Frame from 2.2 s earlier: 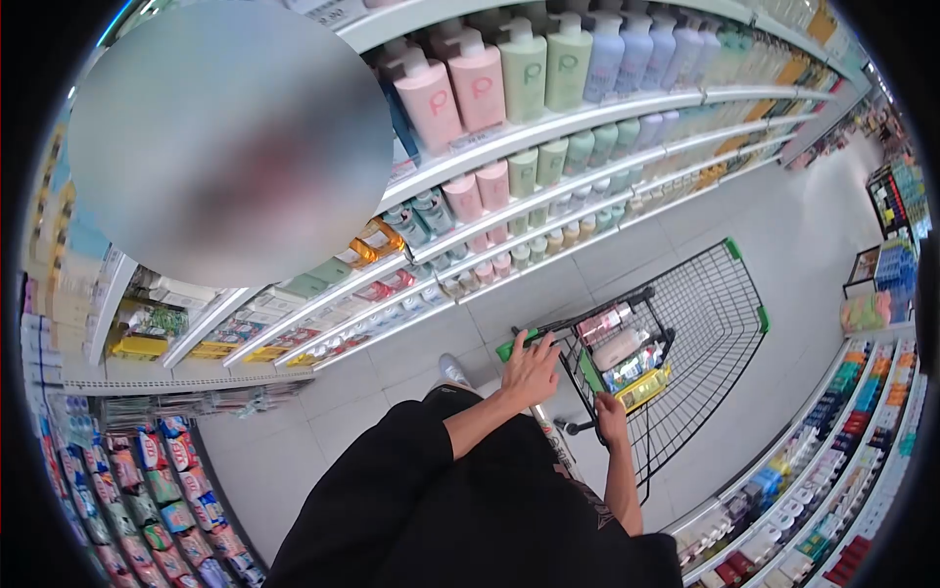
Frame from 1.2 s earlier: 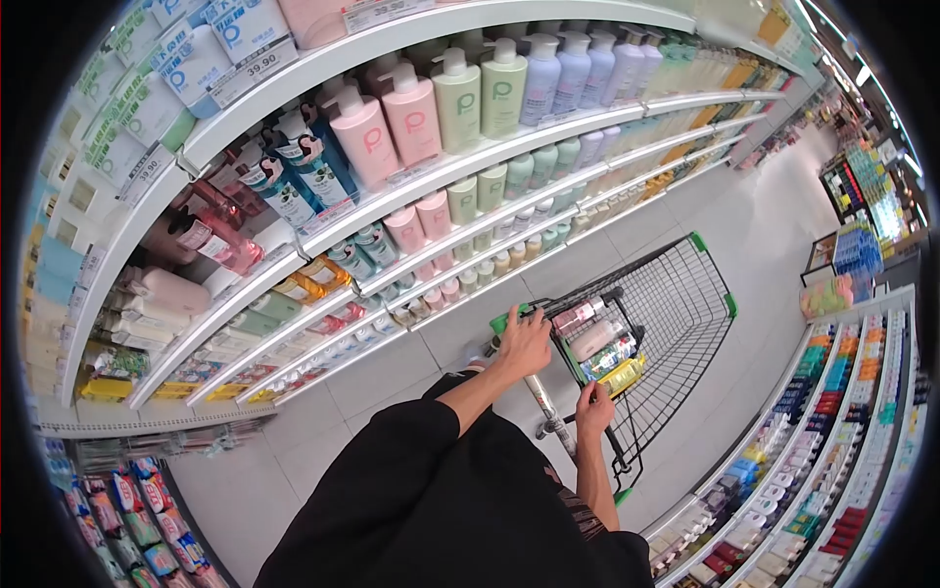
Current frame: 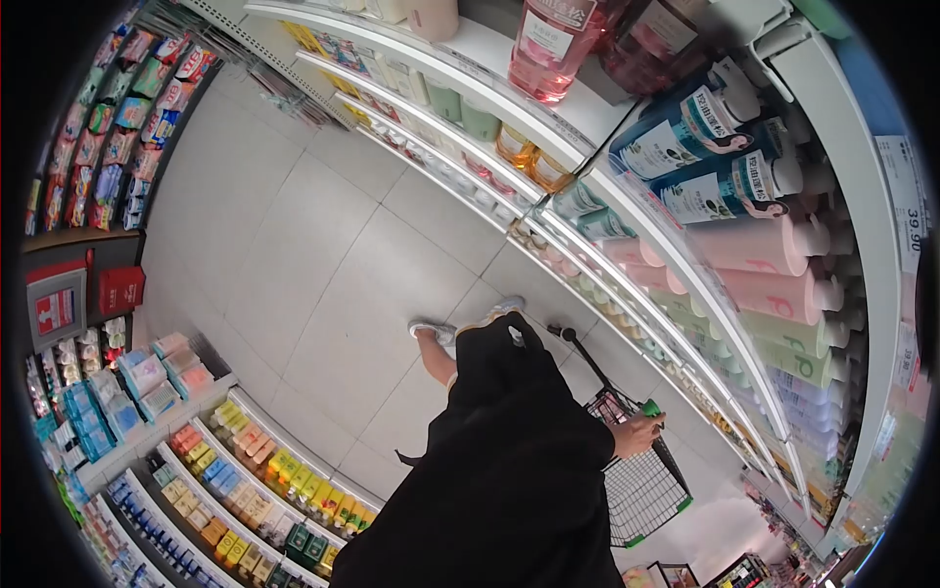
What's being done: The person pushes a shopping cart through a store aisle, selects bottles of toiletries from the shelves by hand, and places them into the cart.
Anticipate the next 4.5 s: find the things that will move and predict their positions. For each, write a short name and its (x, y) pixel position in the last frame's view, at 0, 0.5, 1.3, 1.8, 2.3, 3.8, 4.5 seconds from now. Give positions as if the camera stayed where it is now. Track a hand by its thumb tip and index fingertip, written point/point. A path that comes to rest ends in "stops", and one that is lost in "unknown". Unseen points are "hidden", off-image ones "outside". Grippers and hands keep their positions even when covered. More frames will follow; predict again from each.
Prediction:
black wire shopping cart with green trim: (639, 482) (644, 483) (663, 482) (648, 494) (636, 521) (570, 541) (546, 510)
left hand: (628, 445)/(638, 434) (629, 447)/(643, 433) (637, 441)/(650, 428) (633, 444)/(644, 437) (625, 444)/(644, 437) (582, 438)/(602, 432) (578, 409)/(587, 409)
right hand: (622, 439)/(630, 439) (642, 419)/(654, 421) (652, 403)/(668, 404) (592, 480)/(598, 476) (514, 518)/(520, 526) (480, 526)/(477, 520) (483, 510)/(480, 509)

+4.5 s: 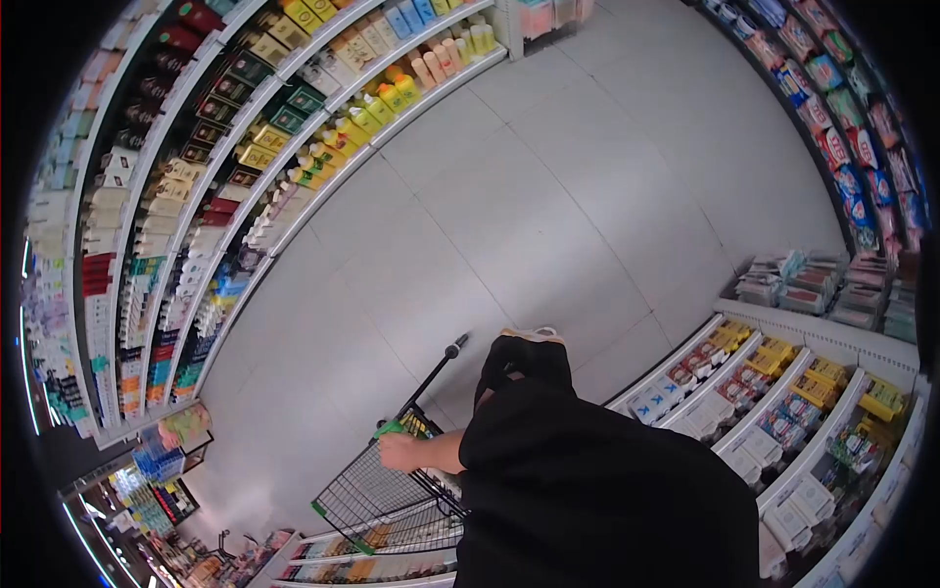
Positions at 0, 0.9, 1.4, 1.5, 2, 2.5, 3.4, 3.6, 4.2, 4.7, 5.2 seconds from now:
black wire shopping cart with green trim: (385, 492) (409, 500) (408, 500) (407, 501) (410, 500) (404, 504) (404, 556) (436, 565) (433, 531) (429, 538) (412, 538)
left hand: (470, 507)/(466, 509) (504, 519)/(500, 522) (516, 528)/(511, 530) (517, 528)/(513, 530) (528, 529)/(519, 531) (529, 528)/(520, 530) (503, 541)/(499, 546) (526, 559)/(520, 564) (575, 499)/(582, 495) (573, 524)/(573, 527) (548, 524)/(545, 522)
right hand: (404, 462)/(403, 458) (540, 336)/(536, 334) (621, 453)/(620, 446) (623, 452)/(621, 450) (630, 450)/(632, 465) (635, 447)/(636, 460) (399, 483)/(385, 486) (425, 480)/(412, 484) (418, 474)/(408, 478) (415, 474)/(405, 482) (409, 466)/(410, 465)

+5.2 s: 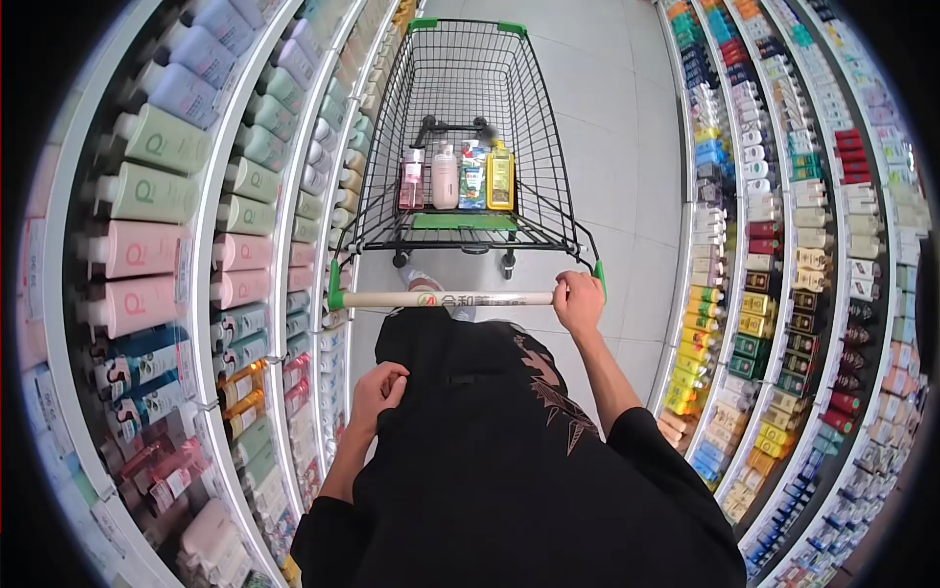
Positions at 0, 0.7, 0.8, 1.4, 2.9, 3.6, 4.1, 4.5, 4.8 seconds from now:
black wire shopping cart with green trim: (464, 154) (465, 153) (466, 153) (467, 154) (465, 155) (462, 141) (460, 120) (453, 108) (455, 101)
left hand: (401, 379)/(404, 374) (399, 380)/(402, 375) (400, 380)/(403, 375) (404, 379)/(406, 375) (406, 378)/(410, 373) (357, 258)/(337, 232) (356, 224)/(336, 201) (356, 192)/(334, 170) (355, 179)/(334, 156)
right hand: (565, 282)/(562, 282) (563, 282)/(562, 282) (563, 283)/(562, 282) (563, 281)/(561, 282) (563, 283)/(562, 284) (565, 266)/(575, 241) (564, 242)/(572, 217) (562, 212)/(568, 188) (562, 199)/(566, 177)

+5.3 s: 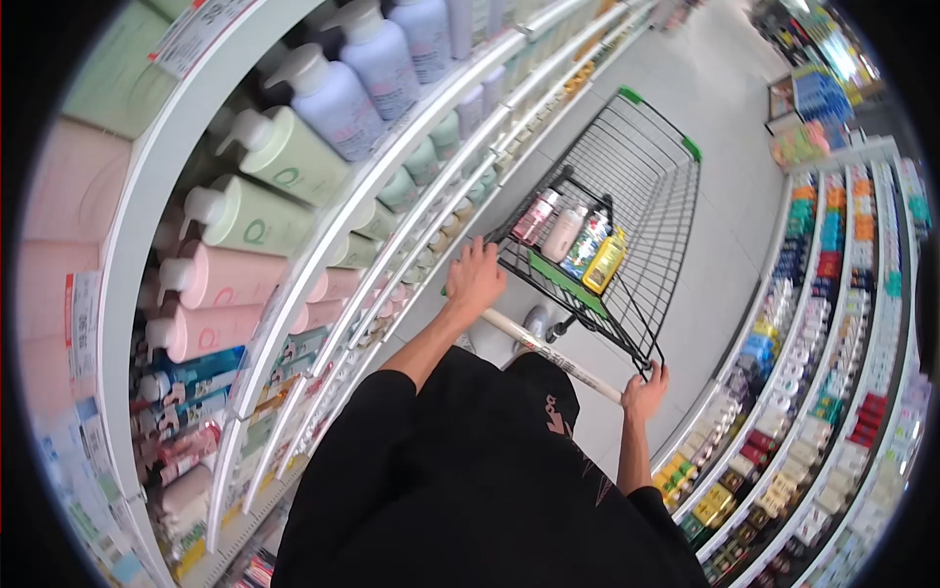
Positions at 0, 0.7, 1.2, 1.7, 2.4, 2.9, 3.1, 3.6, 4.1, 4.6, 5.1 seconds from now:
black wire shopping cart with green trim: (602, 220) (624, 205) (634, 202) (606, 196) stops
pale green pump bottle: (261, 219) (261, 219) (261, 219) (261, 219) (267, 231) (274, 223) (262, 234) (352, 292) (379, 299) (379, 292) (414, 302)
left hand: (493, 269)/(487, 250) (531, 258)/(525, 244) (549, 249)/(544, 237) (452, 331)/(449, 318) (395, 377)/(392, 367) (393, 383)/(391, 372) (396, 381)/(393, 370) (303, 342)/(327, 304) (324, 336)/(371, 288) (331, 320)/(376, 278) (366, 291)/(427, 276)
right hand: (638, 377)/(653, 360) (619, 303)/(617, 270) (611, 294)/(605, 269) (350, 260)/(327, 196) (198, 235)/(221, 190) (219, 214)/(229, 178) (217, 237)/(223, 195) (307, 289)/(283, 223) (298, 308)/(291, 265) (296, 302)/(296, 253) (402, 342)/(404, 203)

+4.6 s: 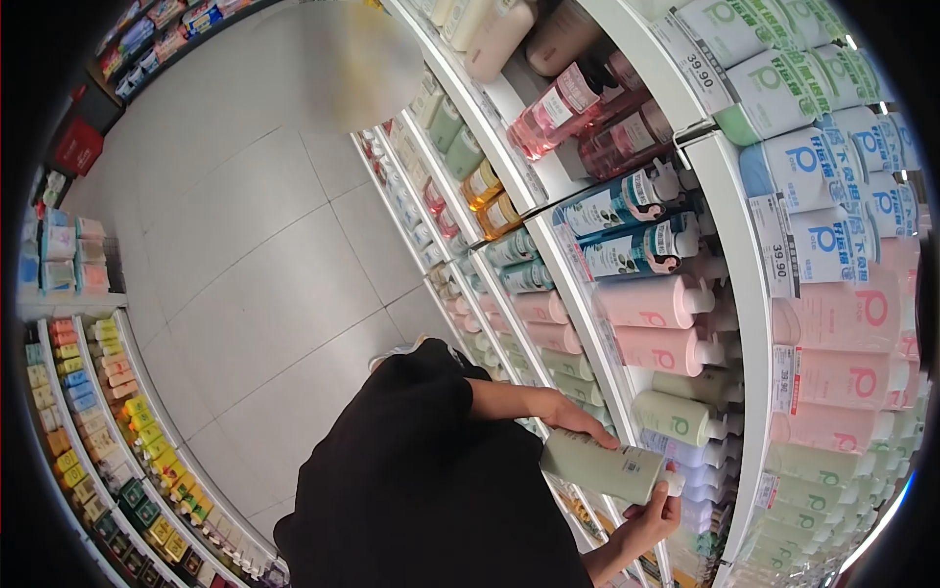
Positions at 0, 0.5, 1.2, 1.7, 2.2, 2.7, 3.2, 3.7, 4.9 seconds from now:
black wire shopping cart with green trim: (511, 532) (511, 532) (511, 532) (511, 532) (503, 550) (506, 555) (516, 549) (539, 563) (543, 552)
pale green pump bottle: (602, 466) (593, 491) outside outside (471, 563) (467, 554) (487, 545) stops
left hand: (615, 446)/(608, 465) (614, 469)/(594, 492) (536, 580)/(519, 571) outside/(496, 581) (469, 542)/(471, 540) (471, 544)/(473, 545) (469, 543)/(473, 538) (514, 547)/(516, 548) (676, 372)/(690, 319)
right hand: (664, 481)/(670, 468) (617, 522)/(642, 500) outside outside/(483, 585) (464, 546)/(455, 546) (452, 531)/(445, 542) (436, 536)/(435, 534) (497, 551)/(501, 548) (496, 509)/(498, 504)

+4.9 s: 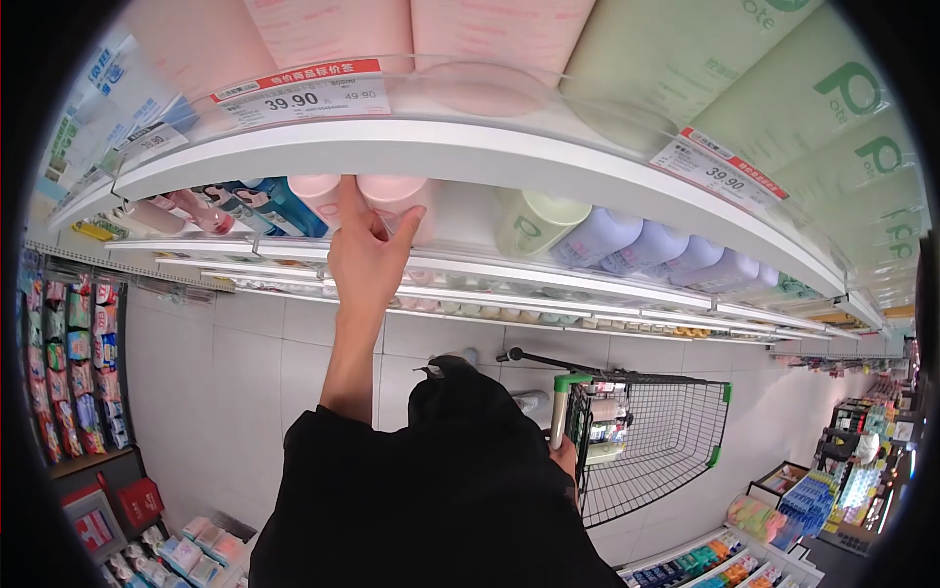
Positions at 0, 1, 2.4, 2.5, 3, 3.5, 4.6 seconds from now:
black wire shopping cart with green trim: (643, 434) (651, 436) (661, 445) stops
pink pump bottle with P logo: (397, 203) (408, 197) (570, 407) (570, 406) (579, 423) (570, 424) (591, 420)
left hand: (413, 211)/(346, 168) (449, 208)/(376, 166) (575, 445)/(588, 347) (587, 427)/(594, 343) (578, 399)/(590, 345) (585, 423)/(612, 365) (577, 516)/(598, 509)
right hand: (542, 441)/(545, 432) (560, 443)/(561, 432) (575, 464)/(601, 384) (561, 461)/(577, 384) (625, 447)/(563, 396) (615, 450)/(558, 399) (628, 454)/(570, 411)

